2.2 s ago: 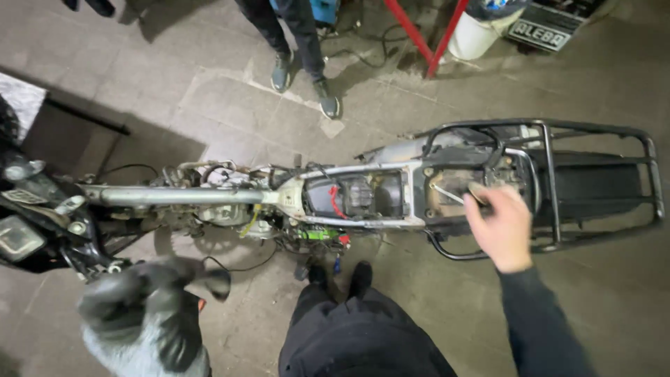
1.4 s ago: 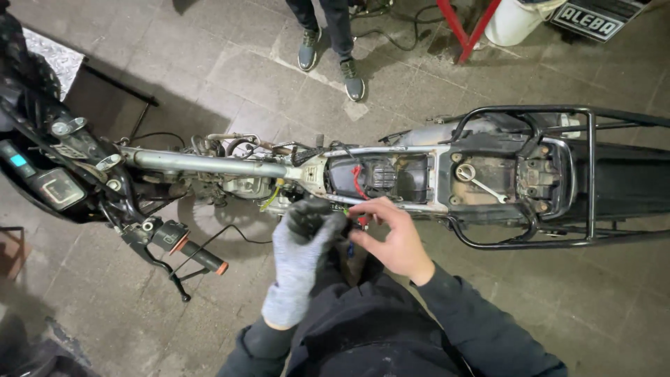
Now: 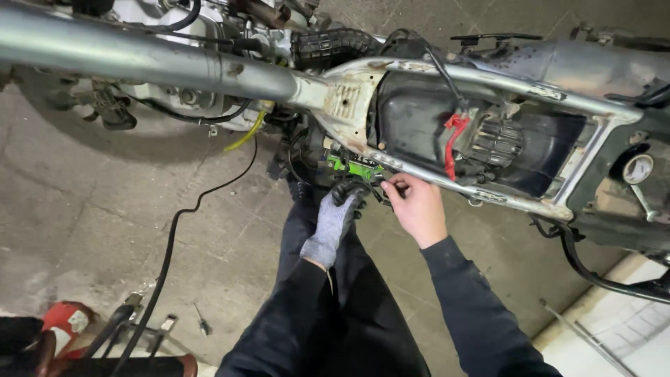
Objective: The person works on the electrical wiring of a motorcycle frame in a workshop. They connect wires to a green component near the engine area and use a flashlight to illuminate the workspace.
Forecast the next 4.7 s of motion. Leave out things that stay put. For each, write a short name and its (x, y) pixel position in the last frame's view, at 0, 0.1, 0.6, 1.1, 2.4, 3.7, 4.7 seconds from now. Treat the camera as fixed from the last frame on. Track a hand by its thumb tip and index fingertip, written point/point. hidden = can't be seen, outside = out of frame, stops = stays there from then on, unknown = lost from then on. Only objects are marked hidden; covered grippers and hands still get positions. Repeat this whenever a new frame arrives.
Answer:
black wiring harness with connector: (377, 188) (377, 187) (375, 191) (372, 188) (384, 184) (388, 169) (392, 174)
left hand: (358, 194)/(361, 186) (362, 191)/(365, 184) (370, 203)/(360, 185) (368, 194)/(363, 170) (380, 186)/(369, 170) (384, 157)/(374, 153) (385, 173)/(375, 160)
right hand: (384, 184)/(391, 186) (382, 183)/(389, 184) (378, 181)/(387, 183) (376, 181)/(384, 182) (385, 181)/(397, 187) (391, 174)/(391, 179) (392, 176)/(390, 172)

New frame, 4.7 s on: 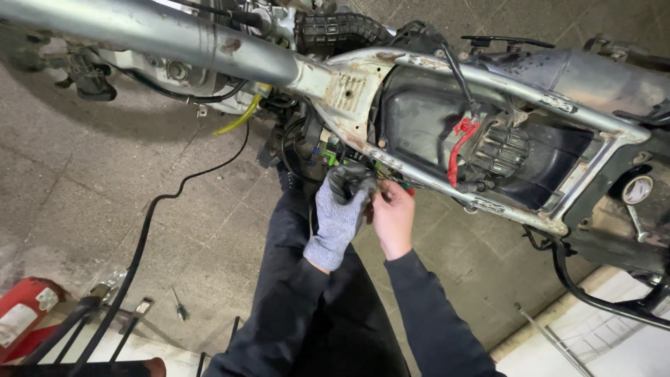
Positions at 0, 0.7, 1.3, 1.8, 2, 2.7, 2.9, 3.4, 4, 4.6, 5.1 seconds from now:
left hand: (369, 185)/(359, 172) (363, 204)/(365, 193) (368, 191)/(362, 171) (365, 191)/(362, 173) (362, 190)/(358, 175) (362, 193)/(357, 180) (362, 195)/(358, 180) (361, 169)/(352, 143) (367, 196)/(369, 176) (359, 183)/(350, 164) (364, 188)/(354, 167)
right hand: (376, 186)/(373, 182) (386, 191)/(388, 189) (396, 209)/(395, 202) (386, 204)/(385, 190) (368, 188)/(374, 175) (372, 183)/(370, 177) (376, 180)/(371, 180) (377, 174)/(380, 183) (374, 167)/(361, 170) (369, 178)/(361, 169) (371, 180)/(366, 175)

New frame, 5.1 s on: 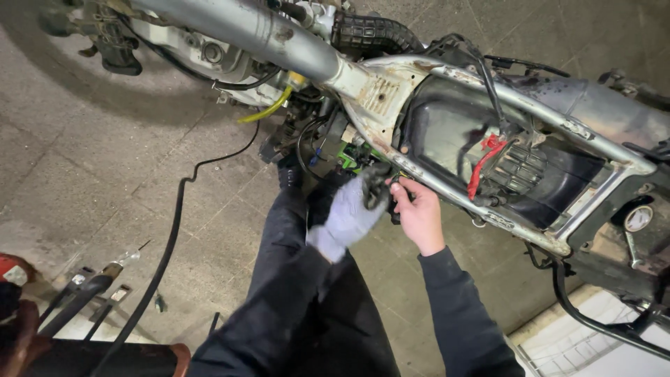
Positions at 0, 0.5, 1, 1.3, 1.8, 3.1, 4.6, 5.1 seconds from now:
left hand: (390, 194)/(386, 171) (388, 200)/(387, 190) (370, 190)/(384, 186) (378, 189)/(391, 185) (373, 186)/(382, 174) (368, 171)/(370, 157) (367, 182)/(364, 166) (364, 172)/(364, 164)
right hand: (394, 187)/(389, 181) (396, 187)/(390, 183) (391, 184)/(383, 182) (390, 182)/(381, 176) (385, 182)/(387, 167) (389, 181)/(392, 181) stops

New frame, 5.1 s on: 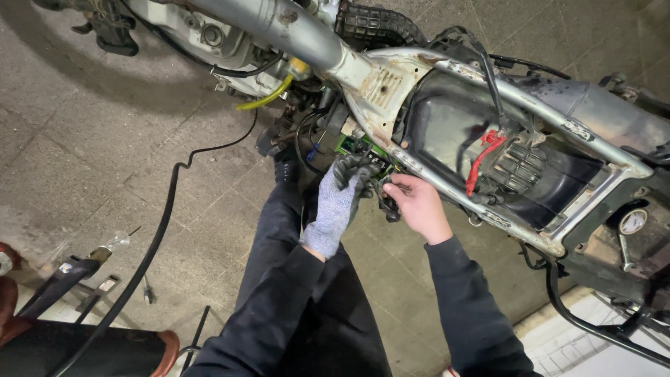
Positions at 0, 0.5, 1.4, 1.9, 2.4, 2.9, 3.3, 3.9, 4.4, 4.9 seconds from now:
black wiring harness with connector: (384, 196) (387, 192) (390, 194) (391, 185) (391, 184) (387, 183) (391, 188) (390, 194) (396, 196) (397, 191)
left hand: (365, 171)/(365, 163) (371, 184)/(368, 169) (375, 189)/(367, 179) (372, 181)/(374, 168) (376, 183)/(373, 169) (375, 186)/(374, 165) (388, 209)/(386, 184) (382, 197)/(384, 188) (392, 203)/(390, 189) (381, 192)/(371, 158)
right hand: (387, 188)/(387, 180) (389, 181)/(387, 171) (391, 182)/(391, 179) (387, 187)/(394, 174) (386, 186)/(399, 174) (387, 184)/(388, 176) (398, 191)/(397, 184) (397, 190)/(396, 183) (397, 180)/(396, 180) (399, 180)/(394, 178)

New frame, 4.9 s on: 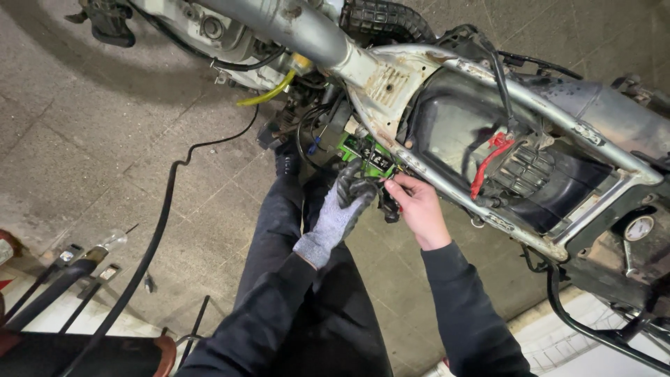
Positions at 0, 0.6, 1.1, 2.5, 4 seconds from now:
black wiring harness with connector: (385, 196) (374, 182) (374, 182) (381, 191) (383, 187)
left hand: (370, 197)/(360, 163) (363, 185)/(354, 159) (363, 173)/(362, 167) (364, 173)/(361, 164) (375, 180)/(373, 169)
right hand: (388, 184)/(382, 183) (379, 179)/(376, 171) (380, 175)/(379, 173) (382, 181)/(383, 179) (385, 177)/(386, 174)

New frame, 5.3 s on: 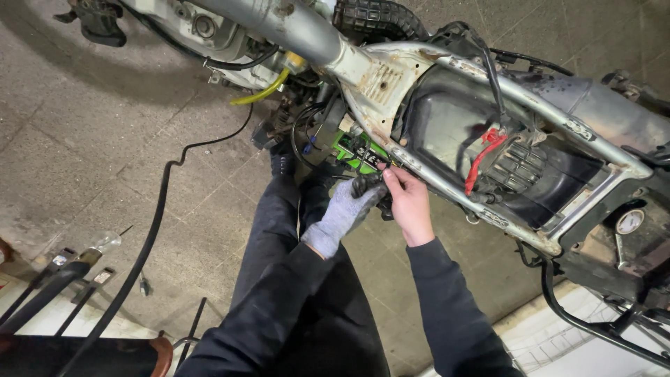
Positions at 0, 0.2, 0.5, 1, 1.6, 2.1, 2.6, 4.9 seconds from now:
black wiring harness with connector: (384, 192) (384, 193) (380, 194) (373, 194) (365, 199) (367, 197) (363, 228) hidden
left hand: (380, 192)/(384, 187) (374, 186)/(389, 184) (373, 188)/(378, 185) (368, 180)/(371, 180) (342, 193)/(349, 185) (350, 200)/(355, 190) (279, 290)/(288, 280) unknown
right hand: (387, 172)/(380, 165) (391, 169)/(381, 164) (380, 170)/(375, 173) (378, 164)/(371, 169) (383, 225)/(385, 217) (362, 305)/(363, 298) (404, 323)/(405, 316) unknown

